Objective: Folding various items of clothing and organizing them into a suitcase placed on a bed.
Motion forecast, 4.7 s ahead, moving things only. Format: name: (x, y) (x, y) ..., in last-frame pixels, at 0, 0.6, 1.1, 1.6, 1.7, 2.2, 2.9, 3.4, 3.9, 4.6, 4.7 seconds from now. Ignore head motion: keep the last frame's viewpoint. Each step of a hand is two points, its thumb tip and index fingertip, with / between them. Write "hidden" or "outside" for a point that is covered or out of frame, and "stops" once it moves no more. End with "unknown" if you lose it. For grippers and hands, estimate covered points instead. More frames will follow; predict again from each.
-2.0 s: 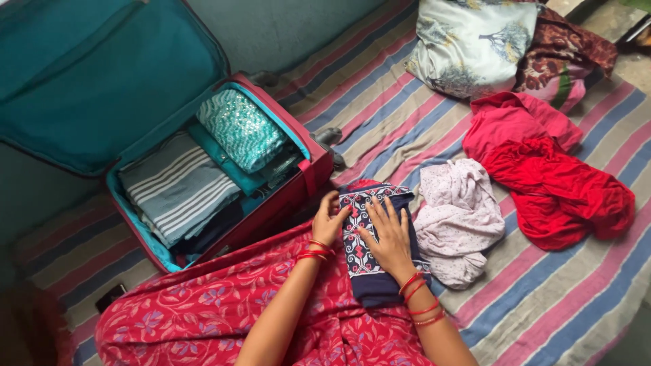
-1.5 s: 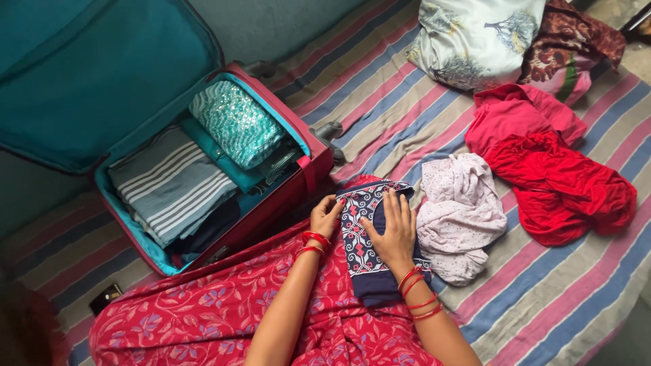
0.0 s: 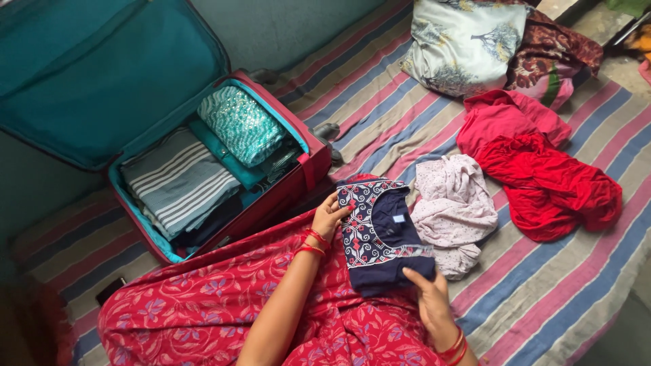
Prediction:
navy embroidered top: (384, 238) (368, 247) (370, 243) (364, 240) (364, 239) (365, 239) (363, 237) (360, 239) (363, 239) (370, 239) (372, 237)
left hand: (349, 209)/(345, 190) (335, 286)/(320, 247) (339, 230)/(327, 210) (328, 229)/(319, 215) (325, 227)/(318, 214) (321, 218)/(313, 212) (330, 222)/(313, 204) (367, 246)/(339, 210) (359, 241)/(336, 210) (326, 240)/(299, 225) (329, 246)/(305, 233)
right hand: (408, 270)/(415, 252) (416, 236)/(422, 222) (415, 228)/(415, 219) (407, 218)/(413, 207) (408, 217)/(414, 208) (405, 202)/(405, 198) (404, 204)/(406, 189) (362, 218)/(375, 188) (381, 202)/(388, 183) (410, 227)/(406, 222) (409, 224)/(403, 223)

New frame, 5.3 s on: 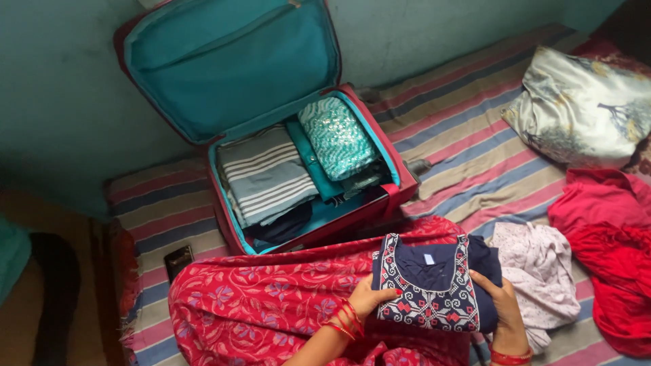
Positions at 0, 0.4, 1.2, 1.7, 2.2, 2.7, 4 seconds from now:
navy embroidered top: (433, 283) (355, 206) (272, 156) (273, 159) stops
left hand: (396, 292)/(397, 279) (309, 205)/(310, 175) (271, 141)/(257, 119) (292, 151)/(284, 123) (295, 144)/(279, 127) (294, 164)/(264, 137) (298, 169)/(278, 144)
right hand: (471, 275)/(467, 269) (393, 222)/(391, 214) (284, 194)/(284, 179) (276, 221)/(276, 191) (281, 225)/(279, 189) (285, 217)/(285, 185) (317, 204)/(309, 194)

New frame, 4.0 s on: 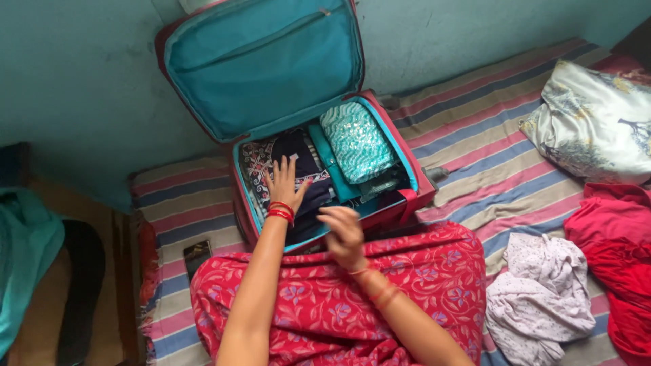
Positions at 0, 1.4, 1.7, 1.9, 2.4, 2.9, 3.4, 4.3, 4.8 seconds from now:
red suitcase strap: (410, 200) (419, 205) (411, 189) (408, 180) (377, 181) (335, 190) (330, 196) (328, 199) (341, 191)
left hand: (312, 182)/(292, 156) (328, 207)/(329, 200) (329, 207)/(330, 201) (329, 208)/(331, 202) (330, 208)/(331, 202) (343, 210)/(341, 190) (307, 180)/(314, 176) (306, 191)/(309, 185) (318, 190)/(325, 182)
right hand: (331, 223)/(324, 213) (446, 215)/(446, 212) (424, 191)/(421, 185) (422, 178)/(422, 169) (386, 165)/(382, 161) (343, 189)/(333, 173) (357, 225)/(359, 212) (368, 214)/(368, 213) (370, 224)/(366, 221)

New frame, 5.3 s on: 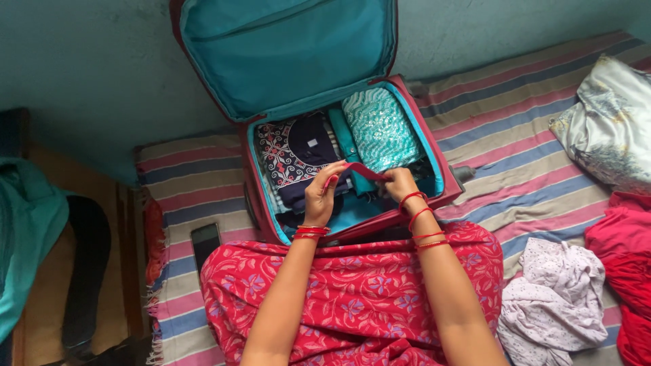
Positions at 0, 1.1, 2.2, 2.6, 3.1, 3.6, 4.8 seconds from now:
red suitcase strap: (358, 169) (359, 186) (364, 197) (362, 199) (359, 176) (387, 182) (403, 170)
left hand: (337, 175)/(342, 166) (344, 189)/(349, 188) (344, 206)/(345, 205) (344, 196)/(344, 194) (332, 181)/(333, 174) (358, 195)/(351, 195) (366, 201)/(361, 200)
right hand: (379, 184)/(376, 184) (388, 195)/(391, 191) (388, 190)/(388, 197) (388, 185)/(395, 191) (386, 175)/(385, 175) (388, 157)/(387, 152) (399, 153)/(401, 147)

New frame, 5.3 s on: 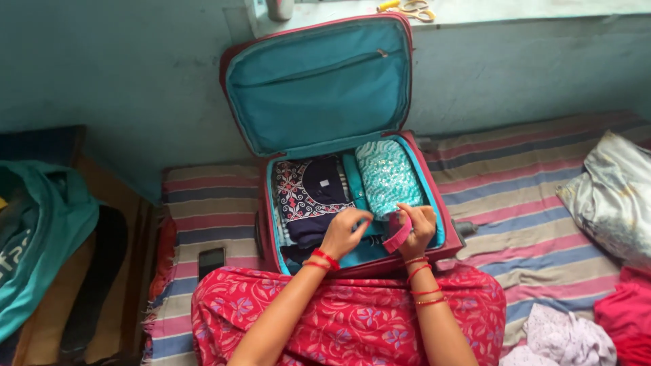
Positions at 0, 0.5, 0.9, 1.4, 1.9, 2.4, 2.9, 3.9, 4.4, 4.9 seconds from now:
red suitcase strap: (399, 232) (404, 224) (387, 188) (395, 222) (396, 226) (386, 184) (382, 189) stops
left hand: (369, 224)/(369, 220) (396, 184)/(390, 160) (385, 198)/(387, 176) (385, 193)/(386, 174) (379, 163)/(375, 156) (381, 174)/(377, 166) (372, 172)/(371, 172) (371, 161)/(360, 144) (361, 163)/(359, 156) (364, 165)/(355, 158)
right hand: (399, 211)/(398, 205) (418, 206)/(409, 197) (387, 180)/(384, 164) (385, 177)/(384, 165) (384, 180)/(386, 164) (386, 187)/(386, 169) (385, 191)/(386, 166) (380, 184)/(381, 165) stops

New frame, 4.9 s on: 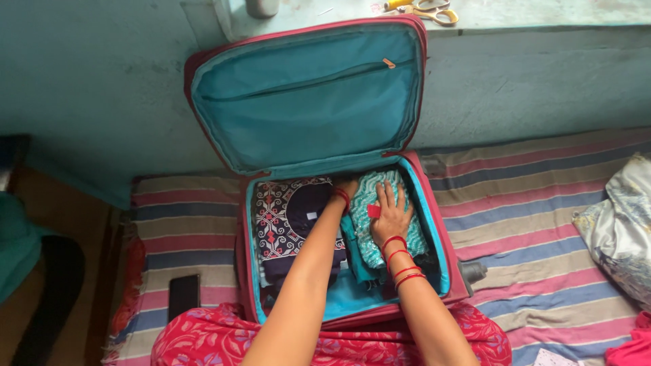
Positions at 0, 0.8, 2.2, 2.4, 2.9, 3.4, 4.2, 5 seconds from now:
red suitcase strap: (374, 212) (370, 205) (374, 261) (374, 263) (395, 254) (392, 250) (389, 238) (387, 224)
red suitcase strap: hidden hidden hidden (300, 284) (282, 277) (299, 236) (306, 227) (323, 239)
left hand: (358, 172)/(349, 163) (317, 305)/(304, 293) (304, 295)/(296, 287) (308, 293)/(296, 286) (305, 263)/(279, 264) (301, 213)/(289, 206) (289, 212)/(289, 210) (289, 221)/(297, 209)
right hand: (376, 204)/(378, 183) (372, 210)/(375, 182) (379, 250)/(373, 238) (382, 248)/(374, 240) (411, 240)/(388, 237) (396, 238)/(383, 233) (386, 206)/(401, 182) (324, 224)/(323, 220)

